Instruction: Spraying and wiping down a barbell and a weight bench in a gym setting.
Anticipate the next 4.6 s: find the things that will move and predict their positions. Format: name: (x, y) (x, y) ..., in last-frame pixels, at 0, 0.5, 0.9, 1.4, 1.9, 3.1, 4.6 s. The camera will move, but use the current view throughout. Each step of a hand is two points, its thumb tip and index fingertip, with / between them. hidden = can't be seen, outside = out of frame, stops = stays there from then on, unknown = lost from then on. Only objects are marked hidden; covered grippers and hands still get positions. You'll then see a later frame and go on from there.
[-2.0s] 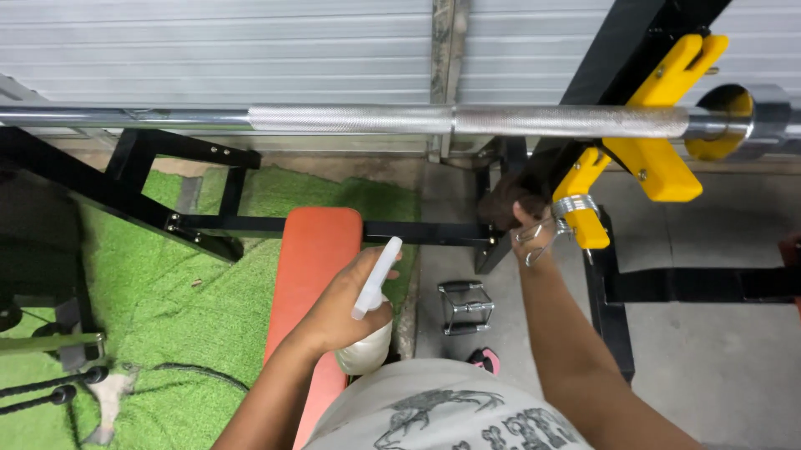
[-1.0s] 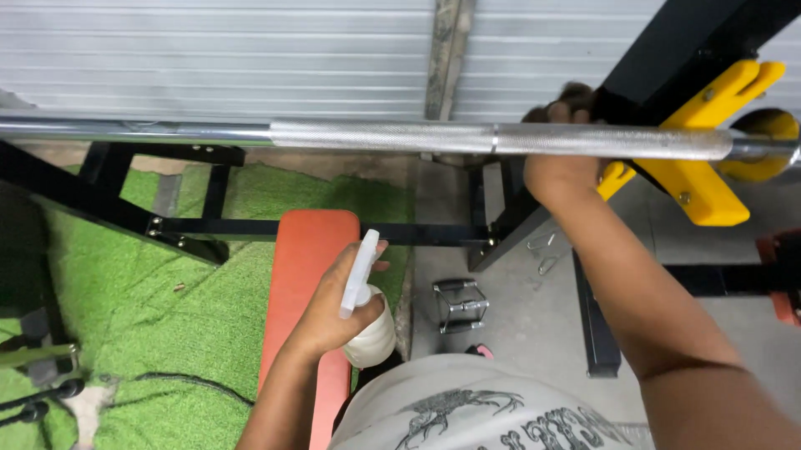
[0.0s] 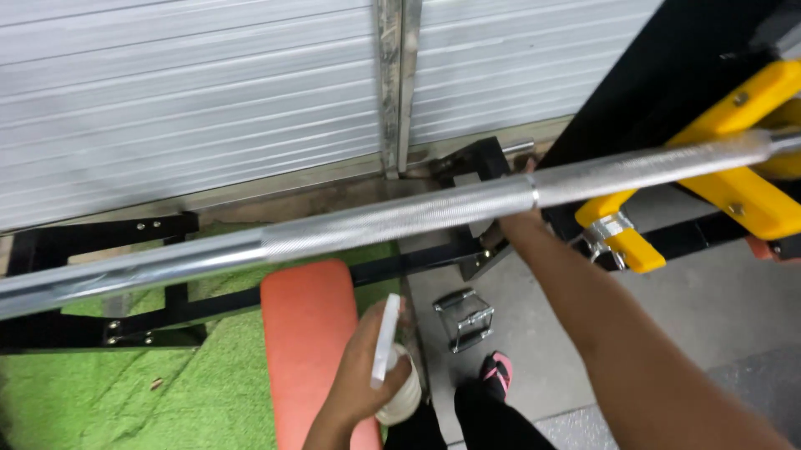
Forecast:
white spray bottle: (394, 371) (411, 364) (416, 370) (399, 393) (364, 433) outside outside
brown cleaning cloth: (526, 166) (516, 167) (486, 135) (492, 200) (481, 236) (387, 275) (265, 347)
left hand: (402, 360)/(397, 304) (417, 359)/(403, 309) (418, 361)/(401, 315) (401, 384)/(378, 337) (363, 422)/(341, 381) (341, 437)/(323, 420) outside
right hand: (494, 200)/(500, 177) (494, 176)/(489, 150) (485, 191)/(477, 170) (497, 250)/(489, 229) (449, 252)/(459, 229) (403, 272)/(391, 252) (285, 386)/(263, 365)

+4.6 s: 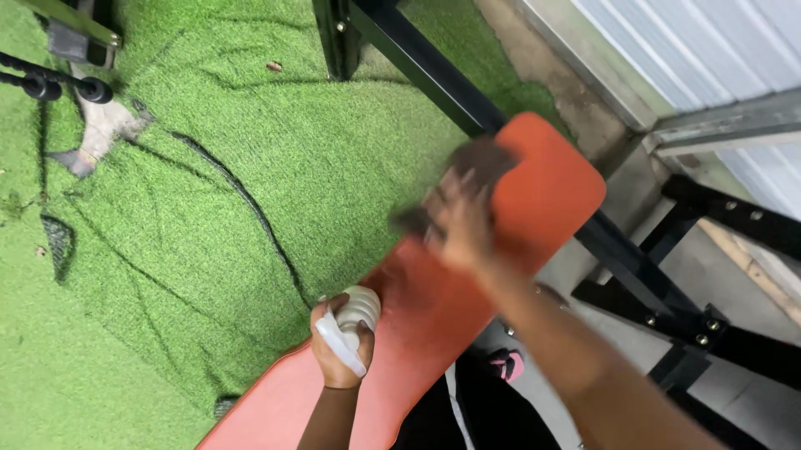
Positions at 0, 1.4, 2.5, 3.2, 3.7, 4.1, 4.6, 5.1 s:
white spray bottle: (350, 328) (337, 317) (339, 326) (318, 341) outside outside outside outside
brown cleaning cloth: (458, 185) (449, 100) (374, 37) (426, 296) (460, 296) (329, 413) (420, 305) (398, 314)
left hand: (363, 322)/(329, 300) (350, 323)/(321, 295) (345, 323)/(318, 301) (327, 331)/(277, 307) outside outside outside outside
right hand: (434, 235)/(437, 197) (426, 84)/(422, 49) (383, 49)/(356, 26) (383, 331)/(386, 288) (440, 284)/(452, 245) (325, 449)/(286, 426) (401, 327)/(405, 279) (409, 356)/(384, 312)

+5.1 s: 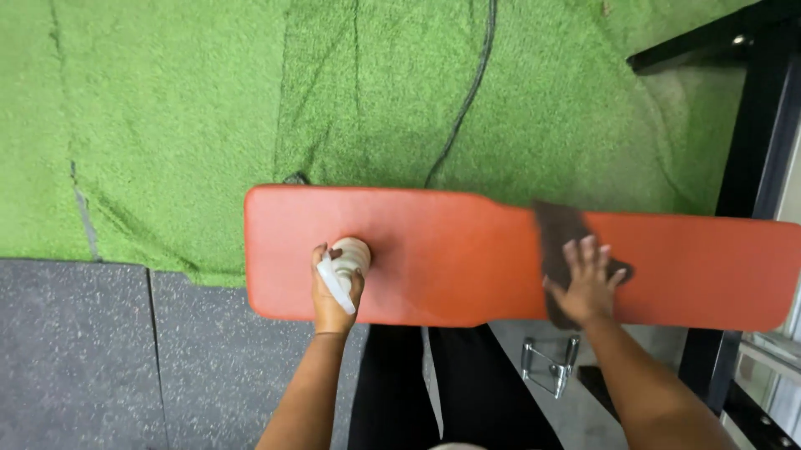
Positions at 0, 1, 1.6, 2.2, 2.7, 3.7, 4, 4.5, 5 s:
white spray bottle: (344, 267) (139, 238) (229, 268) (265, 285) (161, 264) outside outside outside outside
brown cleaning cloth: (571, 260) (275, 242) (444, 237) (463, 278) (395, 257) outside outside outside hidden
left hand: (356, 275)/(322, 246) (152, 235)/(125, 186) (238, 270)/(242, 217) (272, 288)/(290, 238) (176, 272)/(193, 221) outside outside unknown
right hand: (540, 293)/(560, 249) (268, 273)/(243, 249) (404, 238)/(426, 207) (441, 322)/(433, 281) (415, 254)/(430, 241) outside outside outside unknown

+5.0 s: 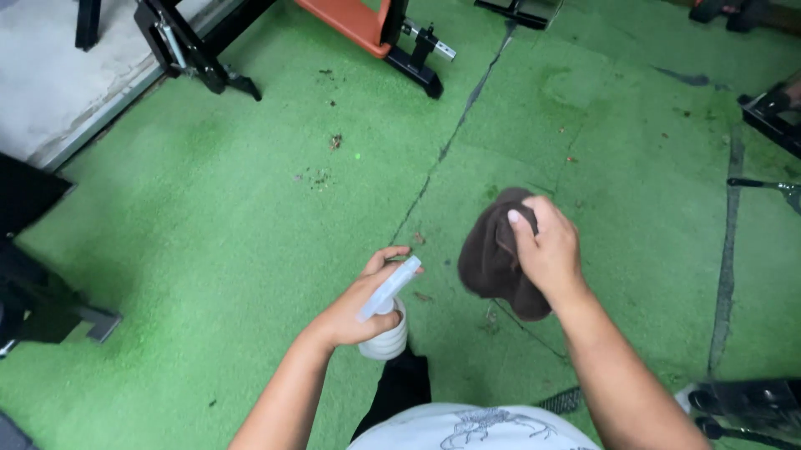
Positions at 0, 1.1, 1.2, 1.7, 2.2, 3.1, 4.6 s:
white spray bottle: (386, 316) (358, 70) (367, 53) outside outside outside outside
brown cleaning cloth: (501, 256) (409, 26) (418, 11) outside outside outside outside
left hand: (394, 316)/(419, 270) (367, 72)/(391, 33) (376, 57)/(402, 18) outside outside outside outside
right hand: (509, 214)/(517, 209) outside outside outside outside outside outside

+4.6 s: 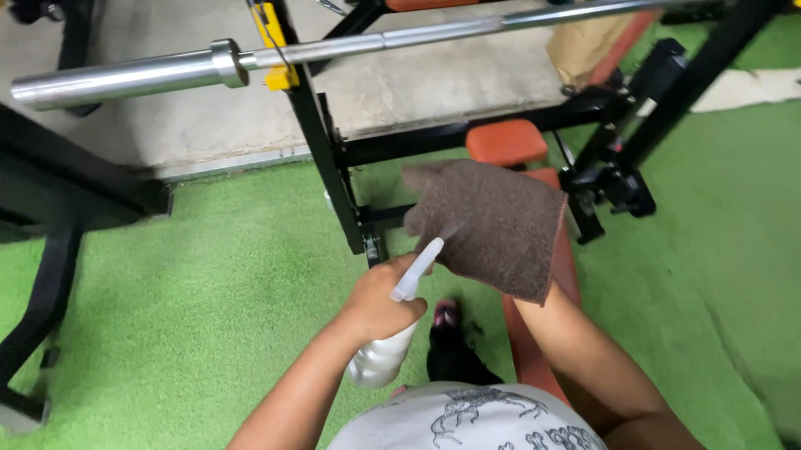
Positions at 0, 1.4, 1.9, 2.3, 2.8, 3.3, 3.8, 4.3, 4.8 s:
white spray bottle: (392, 325) (290, 152) (305, 148) (303, 149) (303, 150) (248, 141) (182, 177) (171, 196) (179, 171)
brown cleaning cloth: (491, 225) (387, 83) (456, 66) (617, 34) (401, 74) (364, 110) (240, 107) (215, 77) (215, 72)
left hand: (418, 305)/(427, 271) (298, 147)/(286, 90) (313, 145)/(308, 88) (309, 146)/(311, 94) (308, 146)/(310, 94) (255, 138)/(246, 80) (187, 164)/(153, 113) (174, 183)/(135, 136) (180, 160)/(144, 115)
right hand: (520, 219)/(491, 202) (362, 94)/(360, 79) (441, 71)/(444, 59) (579, 51)/(611, 16) (384, 69)/(377, 46) (373, 127)/(364, 115) (228, 160)/(206, 101) (206, 92)/(186, 54) (205, 95)/(185, 53)

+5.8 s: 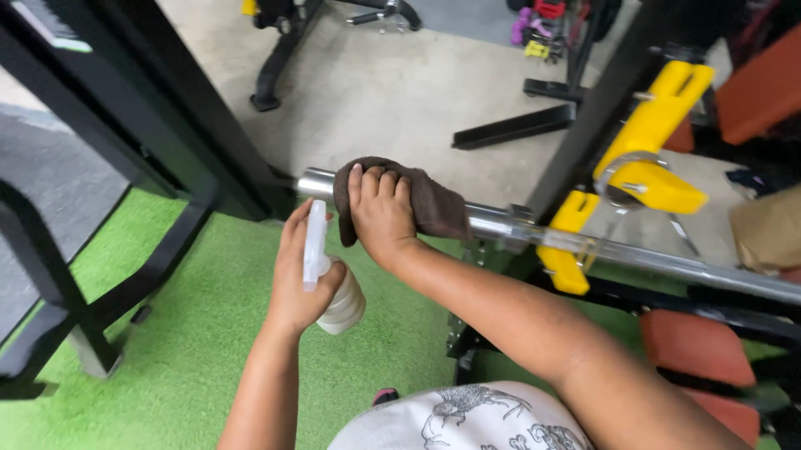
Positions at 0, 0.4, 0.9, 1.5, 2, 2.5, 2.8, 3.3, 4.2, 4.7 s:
white spray bottle: (329, 278) (293, 285) (311, 265) (286, 289) (341, 280) (418, 271) (419, 275) (417, 270) (503, 310) (540, 321)
brown cleaning cloth: (403, 200) (360, 199) (453, 216) (359, 195) (451, 207) (510, 212) (500, 215) (512, 222) (720, 273) (784, 292)
left hand: (339, 267)/(326, 213) (304, 273)/(288, 217) (318, 258)/(309, 206) (295, 280)/(279, 227) (353, 274)/(349, 217) (427, 267)/(440, 211) (428, 270)/(442, 215) (430, 265)/(442, 212) (509, 318)/(545, 269) (545, 329)/(582, 283)
right hand: (361, 197)/(361, 164) (298, 206)/(281, 181) (434, 238)/(427, 179) (342, 186)/(337, 157) (452, 225)/(445, 195) (509, 248)/(514, 193) (474, 193)/(498, 200) (509, 268)/(519, 221) (636, 267)/(643, 271) (742, 294)/(762, 268)

